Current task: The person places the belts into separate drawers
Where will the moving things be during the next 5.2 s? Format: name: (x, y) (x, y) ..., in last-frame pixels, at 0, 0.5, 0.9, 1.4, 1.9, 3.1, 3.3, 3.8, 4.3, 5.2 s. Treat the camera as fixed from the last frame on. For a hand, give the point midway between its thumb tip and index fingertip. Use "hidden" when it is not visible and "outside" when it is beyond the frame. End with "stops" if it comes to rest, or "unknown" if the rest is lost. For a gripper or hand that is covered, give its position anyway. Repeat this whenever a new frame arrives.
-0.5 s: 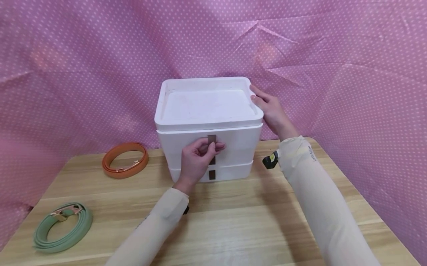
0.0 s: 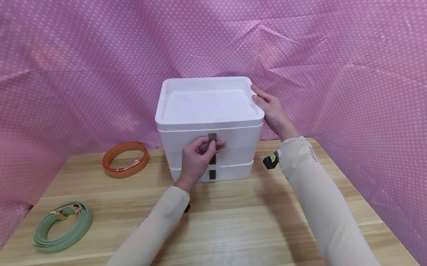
left hand: (214, 142) (215, 142) (219, 157) (221, 171) (218, 167) (214, 162) (214, 163) (215, 163) (215, 165) (215, 167)

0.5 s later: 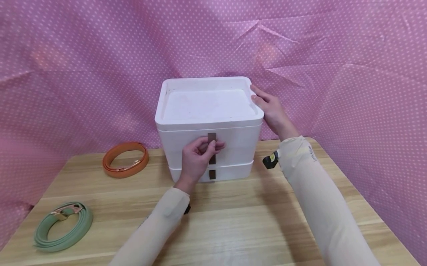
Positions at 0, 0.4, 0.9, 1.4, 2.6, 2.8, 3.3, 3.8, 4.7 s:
left hand: (214, 142) (219, 157) (221, 171) (218, 167) (214, 162) (214, 162) (215, 163) (215, 164) (215, 167)

